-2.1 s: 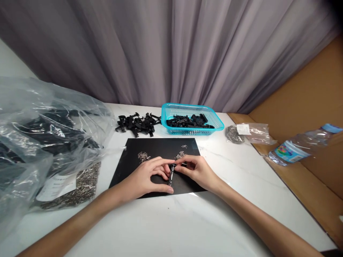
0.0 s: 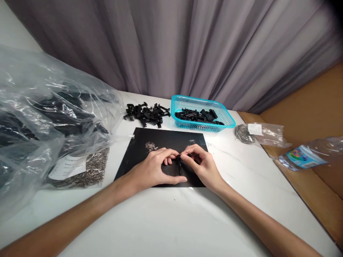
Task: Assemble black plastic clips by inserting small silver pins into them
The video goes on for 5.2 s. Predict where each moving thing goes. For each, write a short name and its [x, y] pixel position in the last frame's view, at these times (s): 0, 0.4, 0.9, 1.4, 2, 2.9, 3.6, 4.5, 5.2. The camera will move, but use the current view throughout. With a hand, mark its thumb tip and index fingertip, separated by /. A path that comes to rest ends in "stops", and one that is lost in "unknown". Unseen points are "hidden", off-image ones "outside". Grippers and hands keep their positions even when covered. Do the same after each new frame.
thin metal tool with white tip: hidden [187, 157] [186, 162] [205, 147] [189, 152] [190, 154] [190, 154] [191, 154] [201, 145]
right hand: [183, 155]/[183, 157] [184, 157]/[182, 158] [186, 160]/[181, 162] [205, 143]/[193, 146] [192, 149]/[188, 153] [191, 152]/[183, 156] [189, 153]/[183, 159] [191, 152]/[185, 158] [201, 140]/[196, 151]

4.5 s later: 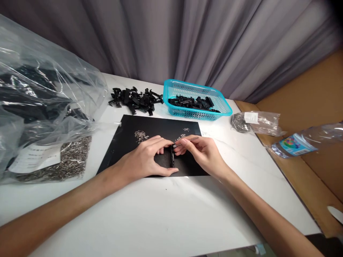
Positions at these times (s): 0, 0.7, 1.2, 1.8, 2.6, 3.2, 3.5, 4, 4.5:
black plastic clip: [173, 156] [173, 156] [123, 102] [133, 113] [140, 121] [153, 143] [157, 145] [160, 148] [160, 148]
thin metal tool with white tip: [183, 143] [194, 134] [164, 157] [152, 150] [152, 161] [171, 150] [173, 147] [176, 149] [177, 151]
left hand: [175, 167]/[174, 148] [175, 167]/[174, 148] [124, 105]/[126, 99] [138, 116]/[132, 107] [147, 126]/[140, 115] [158, 157]/[156, 133] [160, 157]/[161, 135] [163, 160]/[164, 138] [162, 160]/[164, 138]
right hand: [182, 141]/[175, 148] [193, 128]/[187, 140] [158, 158]/[155, 144] [149, 144]/[145, 143] [145, 160]/[141, 152] [173, 152]/[171, 153] [174, 150]/[166, 149] [174, 150]/[173, 153] [172, 154]/[171, 156]

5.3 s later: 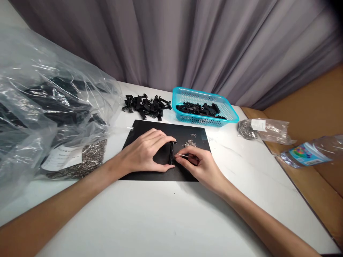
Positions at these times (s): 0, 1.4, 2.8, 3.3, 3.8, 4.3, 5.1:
right hand: [178, 158]/[177, 160] [172, 162]/[173, 164] [169, 163]/[175, 158] [191, 146]/[184, 158] [186, 150]/[188, 155] [185, 159]/[182, 164] [184, 160]/[180, 164]

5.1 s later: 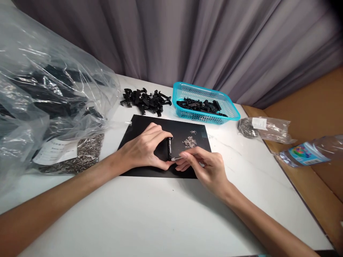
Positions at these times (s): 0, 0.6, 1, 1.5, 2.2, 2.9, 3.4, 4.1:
thin metal tool with white tip: [181, 157] [180, 158] [203, 145] [179, 159] [196, 124] [193, 129] stops
left hand: [173, 156]/[174, 140] [171, 156]/[174, 140] [173, 158]/[174, 138] [169, 157]/[179, 133] [144, 121]/[146, 119] [143, 88]/[137, 83] unknown
right hand: [184, 157]/[180, 161] [181, 156]/[180, 161] [211, 135]/[207, 144] [170, 158]/[177, 169] [198, 124]/[193, 129] [196, 129]/[195, 140] [194, 132]/[194, 143] [194, 132]/[195, 143]

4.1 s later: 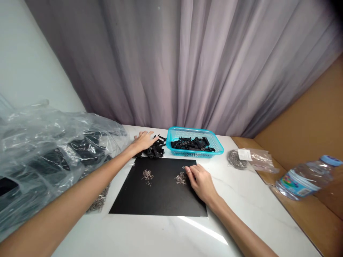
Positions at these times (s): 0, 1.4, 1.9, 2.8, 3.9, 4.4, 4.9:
thin metal tool with white tip: [186, 168] [187, 169] [187, 169] [187, 169] [189, 169] [186, 175] [190, 168]
pile of black plastic clips: [152, 147] [151, 152] [150, 155] [151, 155] [148, 152] stops
black plastic clip: hidden hidden hidden hidden [146, 162] [147, 166] [158, 176]
left hand: [155, 140]/[153, 135] [166, 151]/[168, 146] [163, 151]/[166, 150] [166, 150]/[166, 148] [151, 164]/[148, 157] [154, 169]/[154, 160] [163, 187]/[162, 168]
right hand: [187, 169]/[190, 179] [187, 169]/[190, 178] [187, 170]/[190, 178] [188, 170]/[190, 179] [190, 172]/[186, 171] [188, 177]/[184, 177] [195, 175]/[190, 167]

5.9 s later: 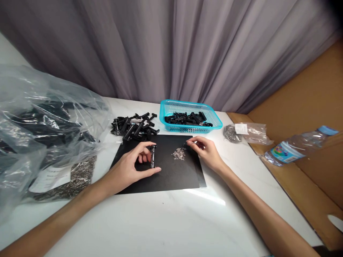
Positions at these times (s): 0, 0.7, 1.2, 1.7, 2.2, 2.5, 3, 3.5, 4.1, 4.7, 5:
thin metal tool with white tip: [192, 143] [180, 158] [178, 162] [178, 161] [178, 160] [179, 160] [178, 160] [178, 159] [176, 160] [174, 169] [172, 167]
black plastic clip: [153, 156] [161, 163] [160, 165] [162, 169] [162, 170] [163, 172] [163, 172] [164, 171] stops
left hand: [158, 168]/[155, 146] [166, 177]/[161, 152] [166, 180]/[162, 155] [168, 184]/[165, 158] [169, 185]/[165, 159] [169, 188]/[166, 161] [169, 190]/[167, 163] [171, 192]/[168, 160] [173, 189]/[167, 161] stops
right hand: [189, 142]/[188, 145] [173, 160]/[168, 160] [173, 163]/[167, 162] [171, 163]/[168, 163] [172, 162]/[168, 161] [172, 163]/[170, 163] [173, 163]/[171, 162] [172, 161]/[173, 161] [167, 160]/[167, 161] [170, 162]/[167, 166] [170, 163]/[167, 166]

